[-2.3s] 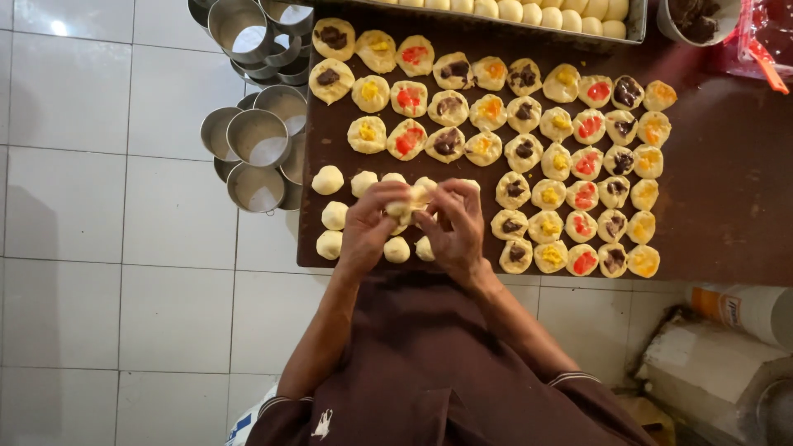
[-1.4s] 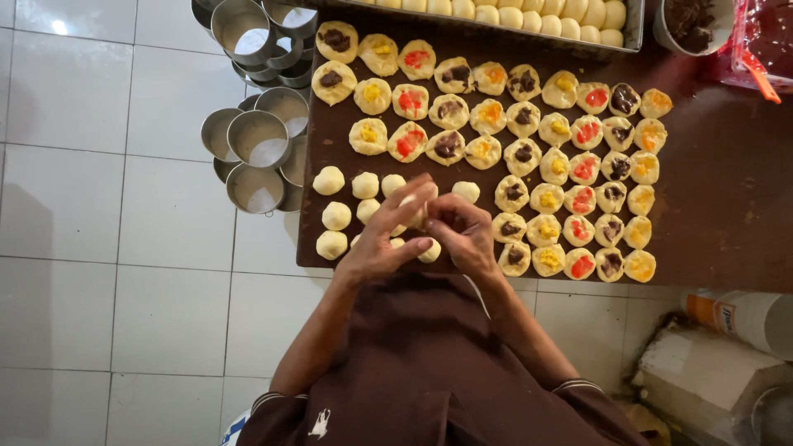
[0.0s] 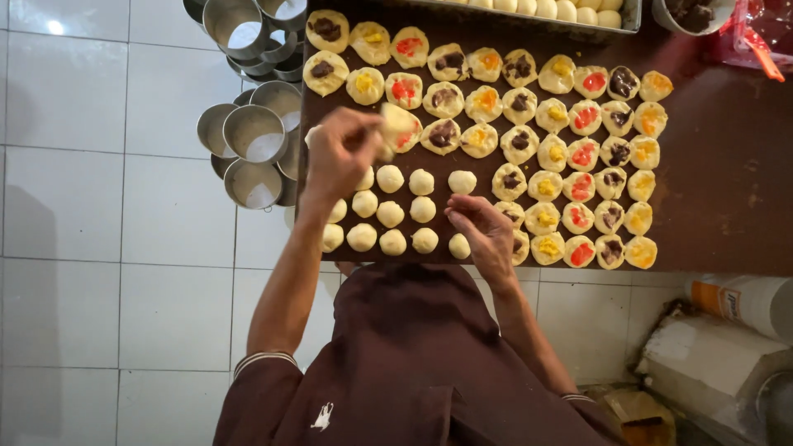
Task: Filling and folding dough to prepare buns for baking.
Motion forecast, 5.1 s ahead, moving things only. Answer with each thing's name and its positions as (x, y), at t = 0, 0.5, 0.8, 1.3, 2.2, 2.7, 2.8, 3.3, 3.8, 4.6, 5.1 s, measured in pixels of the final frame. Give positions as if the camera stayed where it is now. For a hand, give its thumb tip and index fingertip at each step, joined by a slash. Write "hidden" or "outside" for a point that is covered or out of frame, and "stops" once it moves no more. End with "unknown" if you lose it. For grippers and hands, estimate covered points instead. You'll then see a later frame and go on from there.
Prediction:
dough piece with yellow filling: (394, 128) (405, 209) (401, 208) (389, 201) (409, 196) (363, 137) (358, 142) (355, 139) stops
dough piece with red filling: (404, 136) (404, 136) (404, 136) (404, 136) (404, 136) (404, 136) (404, 136) (400, 131) (426, 181) (393, 199) (392, 194)
left hand: (377, 139)/(383, 127) (410, 209)/(408, 194) (396, 211)/(394, 189) (389, 201)/(388, 183) (404, 211)/(390, 168) (365, 151)/(366, 124) (370, 163)/(364, 134) (388, 130)/(393, 127) (401, 201)/(412, 171) (384, 210)/(386, 189) (394, 203)/(391, 177)
right hand: (453, 214)/(453, 196) (400, 228)/(414, 181) (409, 220)/(408, 201) (397, 224)/(400, 197) (424, 213)/(423, 198) (445, 209)/(456, 174) (455, 208)/(462, 180) (475, 209)/(473, 196) (435, 208)/(429, 189) (402, 217)/(413, 205) (404, 215)/(404, 196)

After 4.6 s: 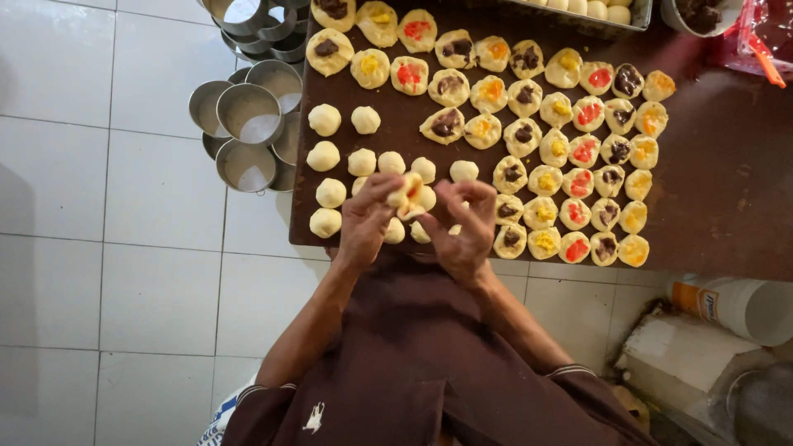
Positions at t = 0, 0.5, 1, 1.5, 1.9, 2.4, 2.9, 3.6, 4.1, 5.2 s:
dough piece with red filling: (410, 195) (408, 188) (401, 197) (397, 172) (395, 153) (392, 131) stops
dough piece with chocolate filling: (444, 125) (444, 125) (444, 125) (444, 125) (444, 125) (448, 126) (440, 158) (418, 199) (405, 183) (414, 132)
left hand: (398, 205)/(401, 184) (408, 198)/(406, 171) (393, 193)/(393, 164) (361, 214)/(358, 185) (362, 214)/(360, 186) (385, 202)/(389, 183) (404, 202)/(403, 173) (404, 218)/(413, 189) (400, 192)/(399, 161) (379, 206)/(367, 169)
right hand: (420, 214)/(433, 203) (419, 211)/(421, 192) (400, 205)/(394, 180) (357, 137)/(367, 101) (347, 146)/(351, 114) (445, 154)/(459, 161) (486, 169)/(481, 152) (430, 206)/(443, 168) (414, 209)/(416, 190) (413, 134)/(419, 125)

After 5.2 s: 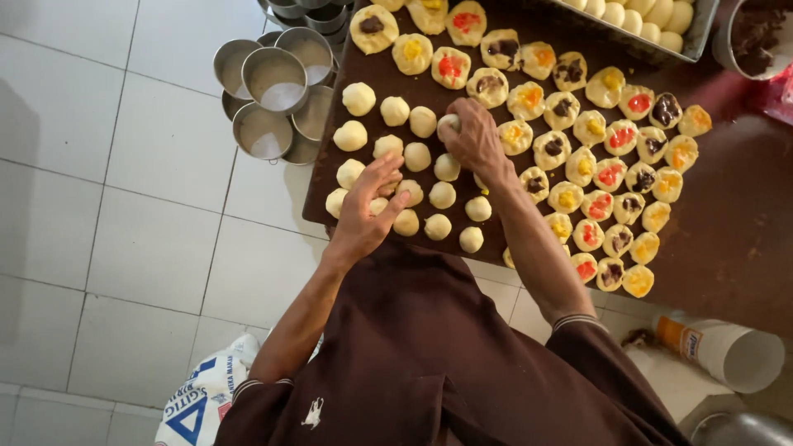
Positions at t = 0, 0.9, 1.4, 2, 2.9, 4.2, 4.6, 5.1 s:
dough piece with orange filling: (514, 136) (526, 126) (416, 176) (416, 180) (413, 180) (499, 148) stops
dough piece with chocolate filling: (374, 28) (374, 28) (374, 28) (374, 28) (374, 28) (379, 31) (346, 72) (440, 181)
left hand: (406, 195)/(400, 156) (401, 181)/(400, 146) (409, 188)/(408, 161) (414, 195)/(406, 153) (406, 184)/(404, 151) (379, 38)/(366, 15) (341, 90)/(330, 51) (423, 194)/(419, 162)
right hand: (445, 126)/(452, 119) (535, 141)/(532, 136) (431, 205)/(441, 180) (431, 210)/(435, 185) (408, 216)/(408, 188) (513, 178)/(527, 161) (492, 204)/(499, 188) (433, 211)/(449, 184)

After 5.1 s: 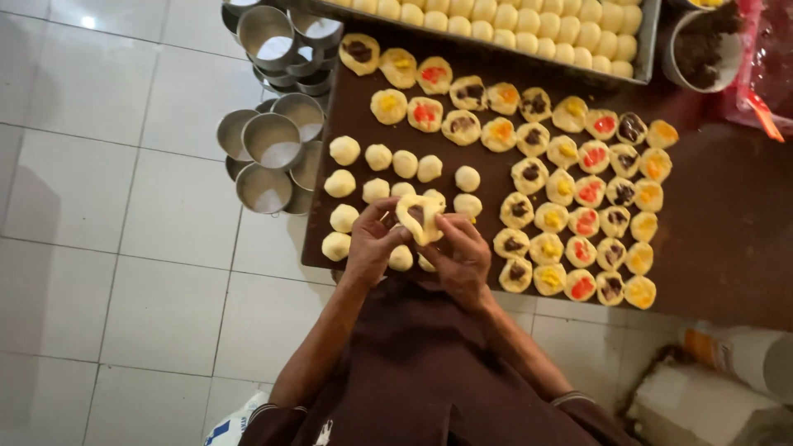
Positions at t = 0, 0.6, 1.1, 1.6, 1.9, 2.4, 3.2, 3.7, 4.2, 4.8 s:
dough piece with chocolate filling: (419, 217) (434, 219) (445, 231) (392, 172) (370, 127) (363, 119) stops
dough piece with yellow filling: (388, 107) (388, 107) (388, 107) (388, 107) (388, 107) (407, 116) (434, 216) (425, 242) (440, 243) (387, 124)
left hand: (410, 230)/(404, 201) (426, 231)/(412, 193) (438, 243)/(449, 220) (411, 185)/(414, 169) (371, 128)/(371, 110) (411, 124)/(407, 101) (426, 227)/(422, 203) (418, 253)/(428, 233) (424, 245)/(448, 230) (404, 144)/(411, 130)
right hand: (420, 245)/(431, 219) (440, 245)/(446, 222) (442, 249)/(445, 241) (454, 247)/(468, 208) (468, 260)/(480, 226) (486, 256)/(490, 236) (433, 240)/(446, 207) (438, 247)/(441, 237) (444, 243)/(457, 218) (450, 243)/(452, 209)

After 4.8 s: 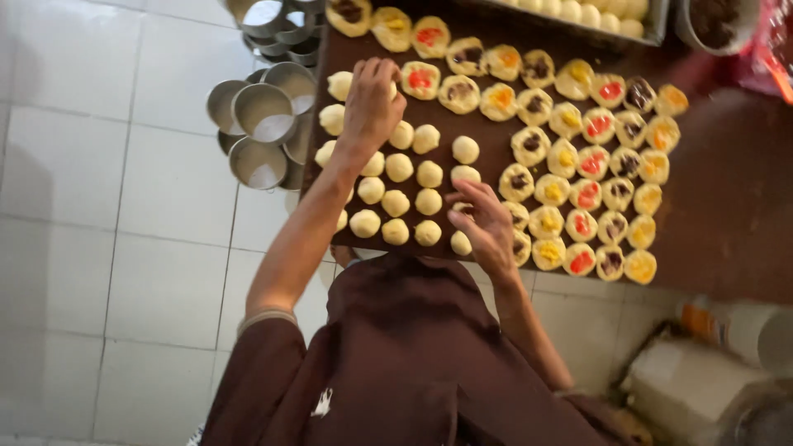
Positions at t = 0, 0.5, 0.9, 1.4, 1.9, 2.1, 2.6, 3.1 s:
dough piece with yellow filling: (388, 89) (393, 90) (398, 90) (404, 90) stops
dough piece with red filling: (420, 79) (420, 79) (459, 83) (442, 186) (438, 215) (435, 199) (431, 196) (428, 102)
left hand: (405, 112)/(412, 97) (409, 75)/(409, 69) (436, 93)/(448, 79) (430, 196)/(433, 166) (421, 224)/(453, 204) (440, 200)/(428, 176) (426, 201)/(440, 190) (409, 208)/(407, 172)
right hand: (451, 217)/(454, 181) (484, 225)/(486, 201) (477, 218)/(480, 196) (442, 208)/(459, 178) (443, 227)/(453, 215) (439, 222)/(448, 199) (426, 215)/(431, 189) (421, 109)/(426, 91)

